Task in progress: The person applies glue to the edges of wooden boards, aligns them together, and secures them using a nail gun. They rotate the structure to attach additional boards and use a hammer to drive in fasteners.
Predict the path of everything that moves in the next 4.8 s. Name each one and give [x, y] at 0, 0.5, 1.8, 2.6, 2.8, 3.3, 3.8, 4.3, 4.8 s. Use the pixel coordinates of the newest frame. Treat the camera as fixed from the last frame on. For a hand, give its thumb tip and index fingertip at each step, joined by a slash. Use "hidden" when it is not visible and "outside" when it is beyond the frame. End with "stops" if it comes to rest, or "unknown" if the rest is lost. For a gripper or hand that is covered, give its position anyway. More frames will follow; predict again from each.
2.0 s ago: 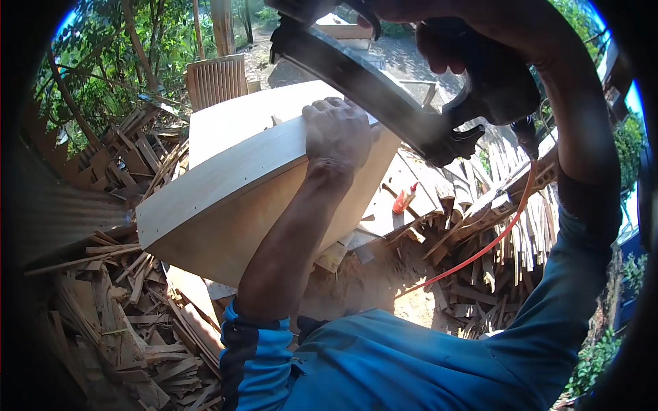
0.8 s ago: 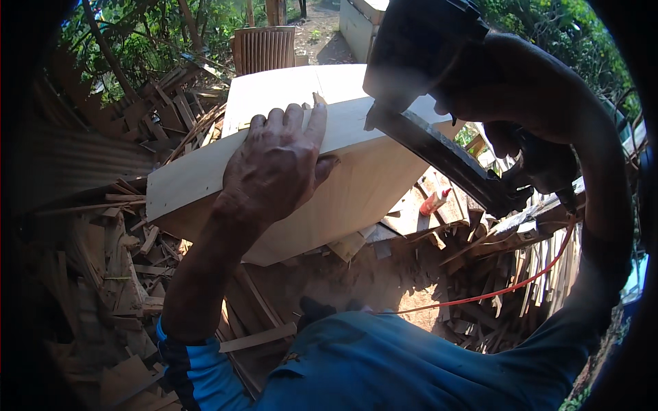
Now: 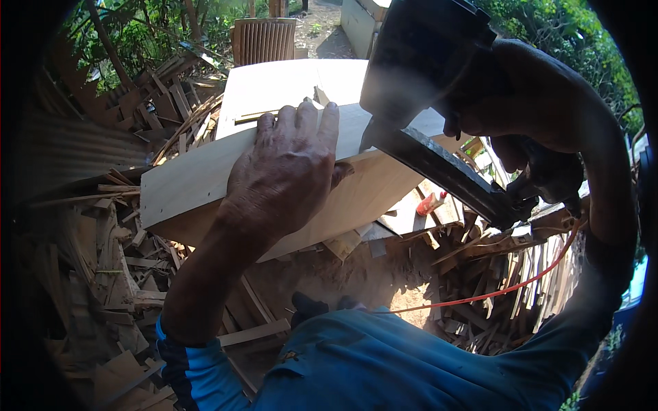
pneumatic nail gun: [468, 103] [463, 106] [574, 151] [475, 130] [478, 132] [484, 134] [476, 118] [476, 131] [478, 141]
curved wooden panel assembly: [319, 190] [319, 191] [362, 190] [371, 188] [380, 188] [381, 186] [362, 181] [336, 191] [342, 183]
left hand: [340, 166]/[324, 107] [339, 162]/[330, 117] [419, 146]/[384, 96] [411, 145]/[381, 91] [421, 147]/[390, 92] [417, 147]/[387, 88] [456, 160]/[470, 131] [471, 151]/[480, 121] [468, 142]/[476, 114]
right hand: [459, 127]/[457, 103] [473, 116]/[470, 96] [561, 137]/[557, 132] [474, 130]/[488, 100] [475, 130]/[490, 103] [479, 135]/[488, 107] [474, 117]/[477, 93] [482, 121]/[476, 103] [487, 126]/[479, 109]

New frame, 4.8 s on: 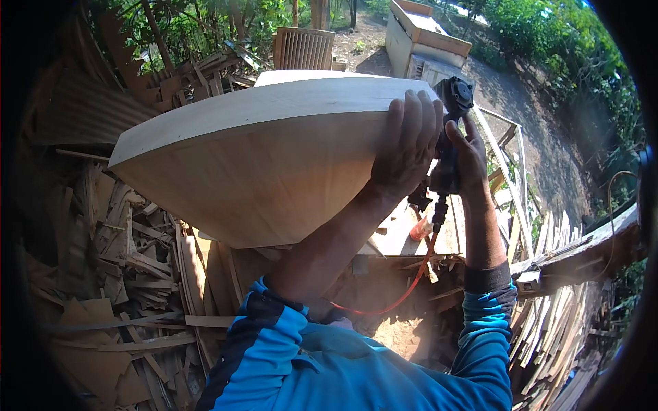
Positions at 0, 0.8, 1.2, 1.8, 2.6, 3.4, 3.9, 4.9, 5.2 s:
pneumatic nail gun: [448, 139] [467, 47] [417, 40] [419, 42] [414, 41] [447, 25] [542, 63] [553, 104] [474, 63]
curved wooden panel assembly: [272, 164] [264, 157] [266, 155] [267, 157] [268, 160] [283, 153] [302, 158] [319, 152] [301, 158]
left hand: [430, 137]/[433, 100] [425, 135]/[429, 107] [426, 119]/[424, 91] [434, 129]/[435, 102] [417, 125]/[433, 105] [429, 142]/[432, 115] [391, 134]/[379, 84] [375, 115]/[367, 67] [333, 99]/[327, 97]
right hand: [455, 118]/[452, 103] [466, 59]/[456, 44] [418, 49]/[422, 46] [428, 43]/[417, 25] [415, 48]/[411, 38] [430, 31]/[434, 29] [512, 18]/[523, 37] [544, 86]/[548, 108] [467, 56]/[478, 82]

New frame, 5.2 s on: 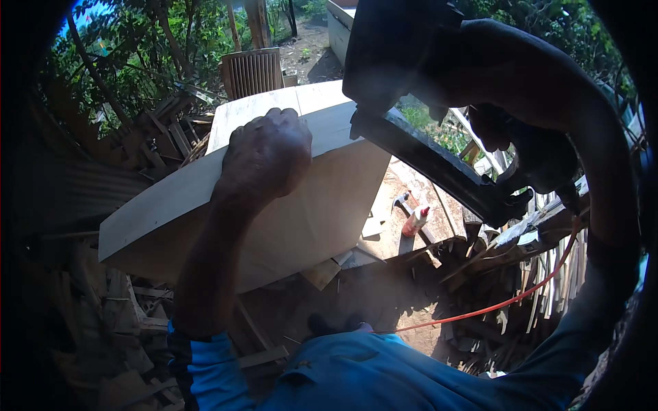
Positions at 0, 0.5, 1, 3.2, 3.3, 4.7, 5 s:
pneumatic nail gun: [442, 87] [399, 76] [381, 89] [478, 87] [479, 87] [531, 131] [475, 167]
curved wooden panel assembly: [278, 211] [277, 211] [271, 213] [279, 204] [279, 204] [285, 213] [308, 208]
left hand: [292, 141]/[286, 139] [295, 150]/[290, 133] [297, 155]/[292, 138] [392, 143]/[346, 113] [394, 142]/[347, 112] [378, 167]/[337, 105] [373, 163]/[335, 96]
right hand: [434, 85]/[448, 106] [415, 85]/[440, 109] [421, 96]/[438, 108] [486, 84]/[485, 92] [487, 85]/[486, 92] [503, 106]/[507, 102] [468, 169]/[462, 151]

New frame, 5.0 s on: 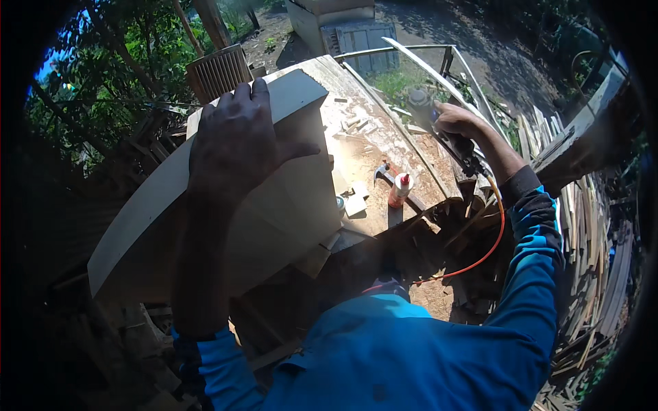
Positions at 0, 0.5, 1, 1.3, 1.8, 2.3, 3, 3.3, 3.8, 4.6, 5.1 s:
pneumatic nail gun: [442, 125] [397, 165] stops
curved wooden panel assembly: [247, 211] [315, 170] [265, 205] [174, 248] [176, 288] [206, 288] [285, 285] [292, 312] [266, 293] [247, 276] [243, 250]
thin wooden strip: hidden [275, 190] [275, 190] [275, 190] [275, 190] [275, 190] [275, 190] [267, 208] [261, 196] [215, 187] [171, 171]
left hand: [305, 149]/[251, 90] [299, 168]/[258, 101] [248, 175]/[193, 107] unknown
right hand: [436, 129]/[428, 111] [402, 177]/[395, 154] [392, 152]/[388, 129] [304, 198]/[298, 170] [313, 170]/[311, 146] [317, 242]/[314, 227] [335, 197]/[337, 195] [317, 242]/[315, 216] [303, 225]/[299, 209] [273, 195]/[273, 189] [269, 153]/[244, 124]

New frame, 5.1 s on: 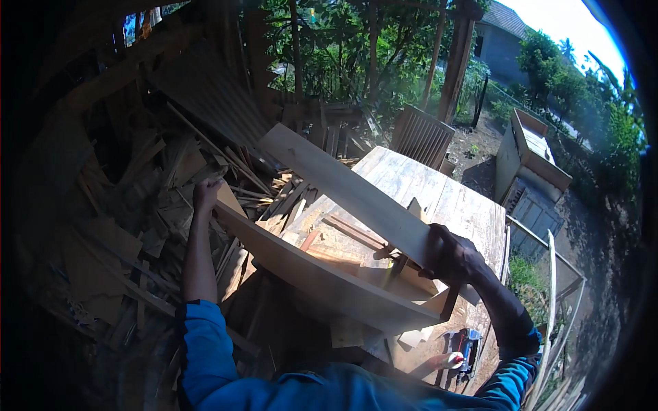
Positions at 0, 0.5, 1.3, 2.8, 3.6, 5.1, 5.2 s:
curved wooden panel assembly: [324, 283] [314, 274] [294, 258] [334, 285] [353, 284] [283, 251] [282, 251]
thin wooden strip: [360, 200] [312, 214] [314, 207] [343, 241] [363, 225] [317, 212] [317, 210]
left hand: [223, 180]/[221, 180] [202, 184]/[230, 174] [200, 179]/[237, 166] [217, 177]/[232, 165] [211, 169]/[225, 158] [232, 181]/[243, 165] [230, 181]/[240, 163]
right hand: [427, 271]/[434, 234] [402, 283]/[399, 262] [399, 285]/[387, 250] [358, 276]/[348, 254] [444, 305]/[450, 284] [300, 211]/[313, 193] [301, 210]/[312, 192]

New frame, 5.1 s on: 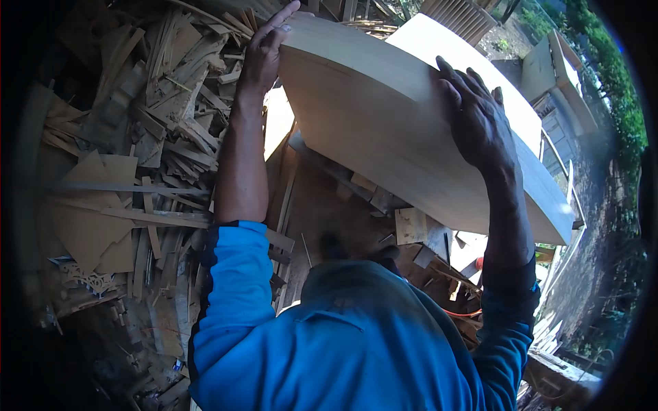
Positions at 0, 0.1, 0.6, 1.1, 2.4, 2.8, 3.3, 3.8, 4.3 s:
curved wooden panel assembly: [396, 139] [395, 138] [382, 142] [370, 115] [459, 157] [454, 154] [454, 158] [432, 156] [417, 154]
thin wooden strip: [416, 80] [414, 77] [417, 61] [408, 44] [473, 106] [468, 95] [452, 97] [454, 108] [597, 216]
left hand: [287, 30]/[300, 6] [282, 29]/[296, 3] [425, 115]/[424, 84] [436, 109]/[440, 93] [262, 19]/[282, 0] [261, 21]/[282, 2] [256, 27]/[271, 1] [262, 31]/[273, 8] [265, 27]/[262, 29]
right hand: [439, 83]/[444, 58] [440, 82]/[442, 57] [460, 84]/[456, 63] [470, 122]/[468, 72] [391, 92]/[393, 56] [391, 88]/[389, 64] [397, 91]/[392, 73] [446, 131]/[439, 89] [596, 191]/[610, 185]

